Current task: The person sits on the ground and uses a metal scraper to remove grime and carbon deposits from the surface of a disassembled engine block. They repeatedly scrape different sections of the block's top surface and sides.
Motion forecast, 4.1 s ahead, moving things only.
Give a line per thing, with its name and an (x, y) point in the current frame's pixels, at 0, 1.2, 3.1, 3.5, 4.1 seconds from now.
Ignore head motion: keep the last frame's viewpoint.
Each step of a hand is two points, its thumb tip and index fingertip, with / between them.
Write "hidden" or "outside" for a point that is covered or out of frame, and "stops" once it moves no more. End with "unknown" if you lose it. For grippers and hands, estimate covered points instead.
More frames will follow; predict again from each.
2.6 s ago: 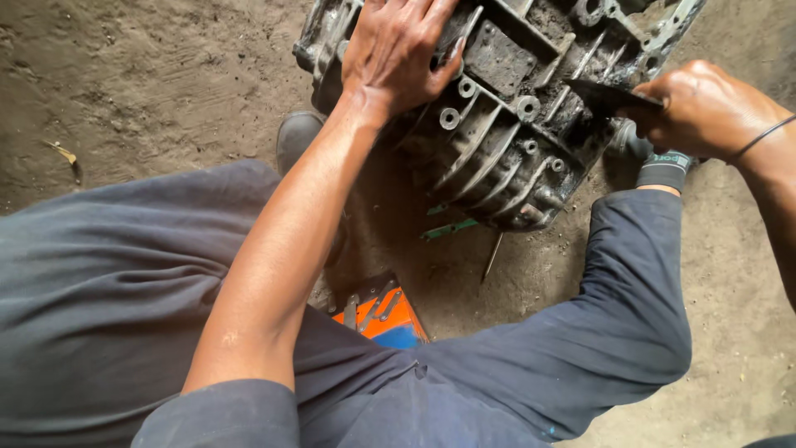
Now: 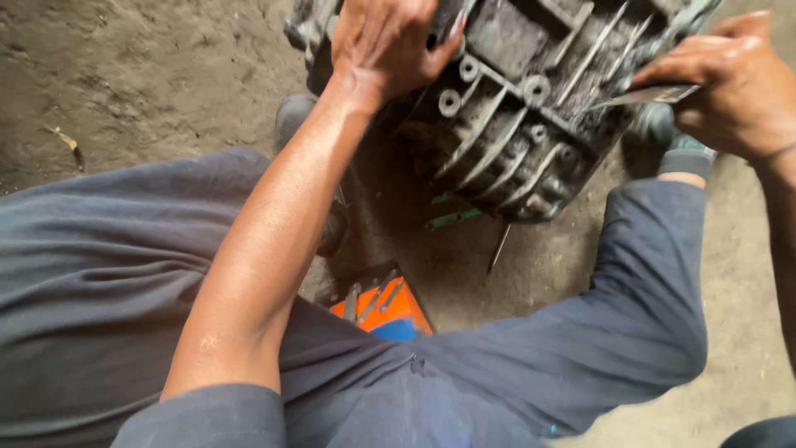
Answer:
flat metal scraper: (644, 97) (634, 102) (648, 67) (678, 47) (712, 31)
left hand: (463, 30)/(442, 0) (462, 24)/outside unknown
right hand: (683, 108)/(651, 83) (675, 105)/(637, 93) (650, 98)/(659, 105) (652, 86)/(678, 97) (684, 77)/(711, 105)

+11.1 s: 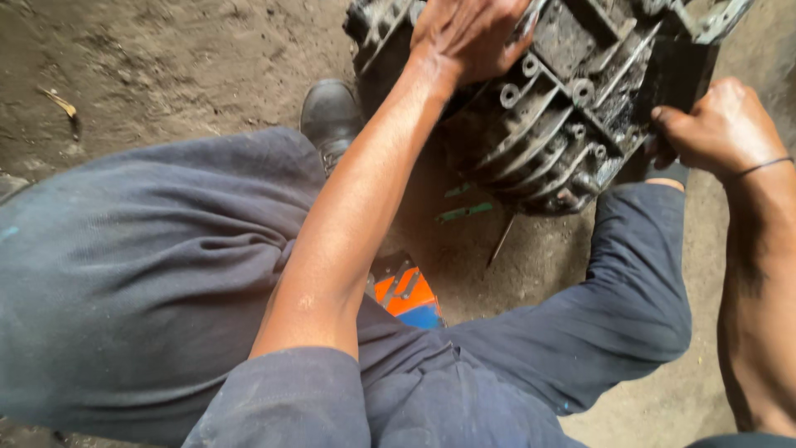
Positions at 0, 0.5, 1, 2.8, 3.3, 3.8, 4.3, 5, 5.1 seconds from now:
flat metal scraper: (677, 77) (687, 70) (678, 77) (674, 112) (670, 101) (660, 119) (645, 121) (657, 104) (644, 102)
right hand: (658, 118)/(684, 142) (659, 104)/(675, 138) (655, 106)/(670, 141) (660, 129)/(653, 124) (646, 123)/(669, 148) (636, 130)/(634, 142) (625, 129)/(620, 128) (632, 120)/(622, 133) (628, 111)/(623, 121)

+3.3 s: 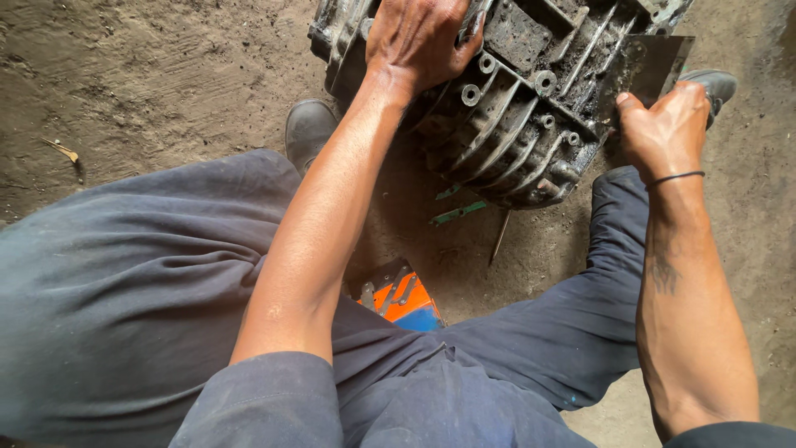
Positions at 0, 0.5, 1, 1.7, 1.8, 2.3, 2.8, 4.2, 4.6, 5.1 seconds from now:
flat metal scraper: (647, 72) (640, 92) (627, 96) (633, 77) (619, 78) (641, 92) (610, 83) (677, 198) (684, 218) (676, 229)
right hand: (626, 98)/(654, 119) (618, 107)/(618, 119) (606, 107)/(602, 107) (611, 97)/(603, 111) (604, 89)/(601, 99) (619, 107)/(615, 129) (600, 101)/(603, 106) (659, 196)/(643, 206) (668, 220)/(654, 219) (658, 230)/(642, 229)

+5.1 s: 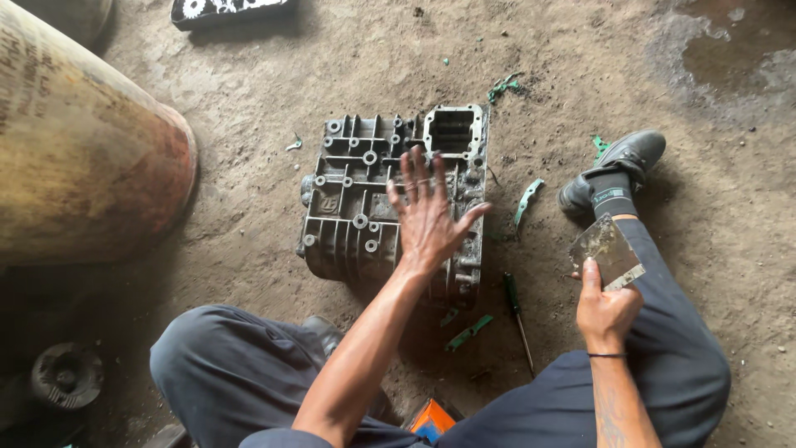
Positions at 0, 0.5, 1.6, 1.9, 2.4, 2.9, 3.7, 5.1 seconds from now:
flat metal scraper: (607, 253) (593, 246) (585, 246) (580, 248) (558, 249) (529, 245) (476, 194) (510, 199)
left hand: (484, 210)/(432, 157) (482, 221)/(459, 202) (433, 212)/(413, 195) (279, 194)/(287, 201) (280, 225)/(247, 221) (333, 188)/(310, 184) (345, 207)/(318, 189) (348, 211)/(321, 193)
right hand: (587, 262)/(583, 268) (576, 255)/(574, 260) (570, 257)/(570, 264) (565, 260)/(564, 265) (544, 260)/(547, 263) (513, 253)/(514, 257) (474, 209)/(490, 226) (496, 217)/(500, 213)

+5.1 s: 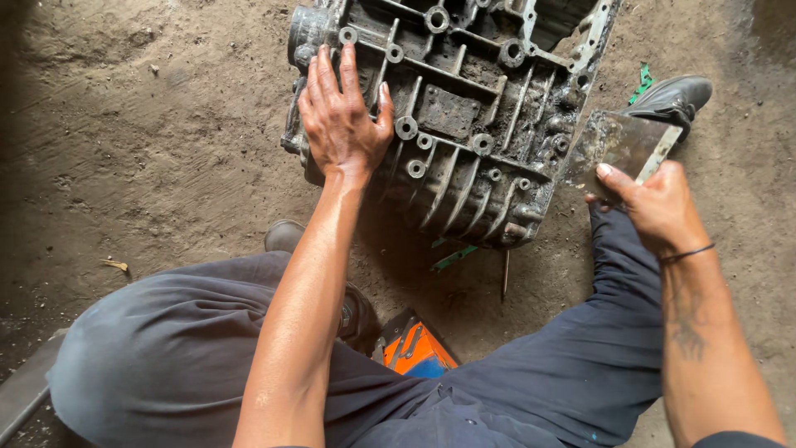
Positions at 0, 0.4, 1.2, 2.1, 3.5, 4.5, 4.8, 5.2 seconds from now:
flat metal scraper: (626, 152) (613, 142) (581, 153) (581, 153) (569, 161) (513, 161) (580, 146) (567, 151)
right hand: (598, 169)/(595, 160) (599, 142)/(595, 164) (575, 157)/(563, 184) (579, 151)/(569, 168) (573, 166)/(560, 155) (544, 175)/(534, 150) (581, 159)/(577, 146) (565, 161)/(563, 151)

